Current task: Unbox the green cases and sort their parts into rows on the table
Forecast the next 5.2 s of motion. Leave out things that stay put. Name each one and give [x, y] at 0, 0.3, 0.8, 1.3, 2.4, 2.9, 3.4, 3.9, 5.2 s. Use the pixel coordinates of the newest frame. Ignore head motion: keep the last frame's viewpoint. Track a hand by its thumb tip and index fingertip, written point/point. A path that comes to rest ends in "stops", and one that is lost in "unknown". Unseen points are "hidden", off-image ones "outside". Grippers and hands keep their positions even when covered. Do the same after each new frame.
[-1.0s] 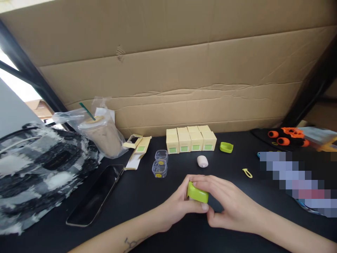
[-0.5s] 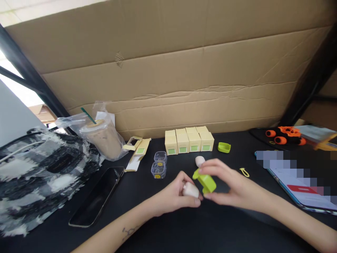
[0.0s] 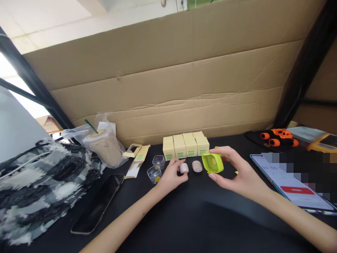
green case lid: [212, 163] [209, 167] [195, 182] [184, 185] [189, 191] [189, 189] [196, 200] [202, 198] hidden
yellow loop strap: hidden hidden hidden [193, 187] [195, 190] [195, 187] [204, 199] [200, 198] [241, 181]
left hand: [185, 174]/[187, 162] [188, 172]/[190, 163] [194, 185]/[197, 188] [190, 180]/[192, 183] [197, 194]/[192, 195] [197, 191]/[194, 192] [202, 207]/[200, 203] [199, 203]/[196, 201] [237, 183]/[232, 175]
right hand: [211, 172]/[210, 153] [209, 175]/[206, 156] [200, 195]/[190, 172] [195, 192]/[196, 189] [194, 191]/[198, 193] [195, 189]/[198, 190] [203, 204]/[190, 180] [212, 207]/[200, 186] unknown

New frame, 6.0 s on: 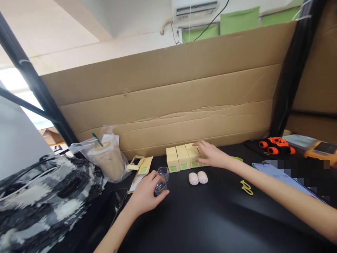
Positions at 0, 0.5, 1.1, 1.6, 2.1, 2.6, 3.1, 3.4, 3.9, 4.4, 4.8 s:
clear plastic cup with yellow sticker: [160, 186] [159, 186] [152, 185] stops
clear plastic cup with yellow sticker: [163, 173] [164, 173] [155, 173] stops
small yellow cardboard box: [173, 162] [173, 164] [172, 162] [195, 200] [196, 205] [183, 195] [191, 202] [194, 202] [197, 206] [179, 186] [184, 180]
green case lid: hidden hidden hidden hidden hidden hidden [190, 197] [196, 200] [196, 195] [210, 186] [209, 191]
clear plastic cup with yellow sticker: hidden hidden hidden hidden hidden hidden hidden hidden hidden [208, 193] [209, 203]
yellow loop strap: hidden hidden hidden hidden hidden hidden [194, 199] [200, 206] [204, 201] [213, 180] hidden
left hand: [167, 190]/[165, 185] [161, 192]/[163, 194] [154, 189]/[154, 185] [196, 214]/[196, 184] [192, 213]/[196, 189] [183, 208]/[187, 182] [191, 211]/[194, 205] [194, 215]/[196, 212] [191, 211]/[200, 201] [179, 196]/[175, 172] [181, 178]/[182, 171]
right hand: [197, 159]/[193, 148] [173, 165]/[169, 157] [174, 169]/[166, 155] [203, 209]/[193, 180] [208, 211]/[195, 190] [218, 225]/[206, 213] [205, 210]/[202, 204] [205, 204]/[201, 201] [206, 202]/[203, 203] [213, 181]/[213, 183] [210, 195]/[204, 179]

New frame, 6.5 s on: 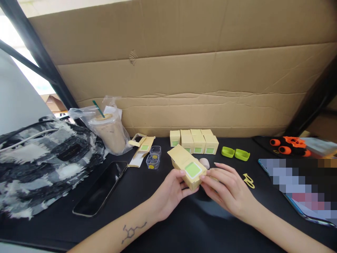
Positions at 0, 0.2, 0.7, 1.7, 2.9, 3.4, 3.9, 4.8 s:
small yellow cardboard box: [188, 167] [187, 167] [186, 164] [192, 178] hidden [156, 135] [152, 136] [152, 136]
green case lid: [213, 178] [213, 178] [213, 178] [213, 178] [213, 178] [211, 179] [205, 186] [201, 184]
clear plastic cup with yellow sticker: [209, 189] [209, 189] [209, 189] [209, 189] [209, 189] [212, 189] [200, 192] [196, 191]
left hand: [185, 172]/[196, 167] [185, 171]/[197, 167] [181, 165]/[192, 162] [191, 172]/[196, 167] unknown
right hand: [207, 182]/[201, 179] [209, 184]/[201, 180] [211, 200]/[203, 192] [219, 208]/[202, 202] [220, 226]/[201, 223] [217, 174]/[211, 172] [206, 194]/[202, 180] [201, 188]/[198, 182]

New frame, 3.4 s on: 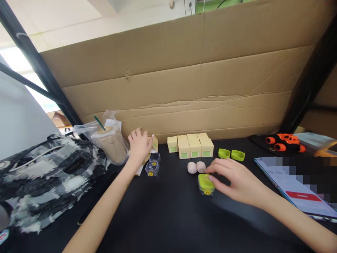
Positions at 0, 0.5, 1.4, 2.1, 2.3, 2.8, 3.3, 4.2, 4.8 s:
green case lid: [206, 182] [202, 189] [197, 188] [203, 177] [202, 178] [201, 179] [191, 180] [193, 188] [192, 191]
clear plastic cup with yellow sticker: [207, 192] [197, 196] [193, 195] [149, 189] [150, 185] [149, 179] stops
pale oval earbud case: hidden hidden hidden [201, 184] [201, 186] [200, 187] [188, 187] [190, 194] [191, 198]
yellow loop strap: hidden [202, 185] hidden [208, 170] [208, 171] [206, 173] [195, 174] hidden hidden
left hand: [153, 139]/[150, 136] [204, 215]/[197, 179] [200, 205]/[195, 185] [143, 196]/[153, 181] [141, 188]/[151, 176] [182, 177]/[179, 176] [187, 178]/[188, 179] [200, 198]/[194, 176] [201, 196]/[197, 177]
right hand: [211, 177]/[206, 176] [203, 197]/[198, 184] [198, 192]/[194, 186] [206, 178]/[204, 173] [205, 179]/[203, 175] [205, 181]/[202, 176] [200, 192]/[194, 174] [204, 201]/[192, 185] [202, 201]/[189, 189]

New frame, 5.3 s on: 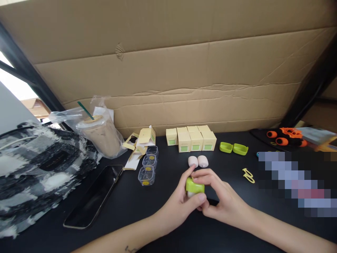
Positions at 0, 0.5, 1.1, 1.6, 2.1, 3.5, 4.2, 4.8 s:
green case lid: [195, 187] [196, 189] [202, 192] [209, 177] [225, 158] [207, 186] [194, 184] [196, 191]
pale oval earbud case: [191, 195] [192, 196] [195, 197] [199, 179] [179, 159] [184, 162] stops
yellow loop strap: hidden hidden [209, 184] [218, 175] [238, 163] [217, 183] [203, 181] [203, 190]
left hand: [205, 194]/[195, 166] [206, 199]/[195, 166] [213, 214]/[196, 185] [204, 190]/[200, 170] [181, 163]/[178, 153] [183, 169]/[179, 157] [200, 186]/[200, 185] [205, 196]/[198, 192]
right hand: [206, 199]/[195, 185] [208, 203]/[195, 190] [207, 204]/[196, 182] [207, 189]/[203, 167] [217, 169]/[225, 150] [206, 195]/[204, 174] [202, 184]/[201, 182] [200, 193]/[203, 193]

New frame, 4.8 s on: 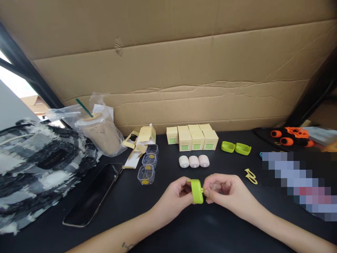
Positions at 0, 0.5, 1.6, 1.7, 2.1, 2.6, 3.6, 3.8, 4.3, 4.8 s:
green case lid: [243, 149] [243, 149] [243, 149] [243, 149] [235, 147] stops
green case lid: [196, 191] [201, 195] [256, 147] [259, 144] [247, 147] [250, 149] stops
yellow loop strap: [204, 191] [208, 192] [196, 187] [196, 186] [198, 186] [208, 199] [242, 179] [241, 176] hidden hidden
small yellow cardboard box: [172, 135] [172, 135] [172, 135] [172, 135] [172, 135] [172, 135] [172, 135] [172, 135] [170, 136] [198, 182]
left hand: [206, 198]/[199, 193] [203, 199]/[199, 193] [196, 189]/[191, 188] [196, 188]/[191, 188] [197, 190]/[193, 188] [209, 199]/[200, 199] [206, 199]/[204, 196] [204, 200]/[201, 200] [204, 199]/[199, 199] [195, 199]/[192, 172]
right hand: [201, 194]/[203, 194] [208, 204]/[195, 185] unknown

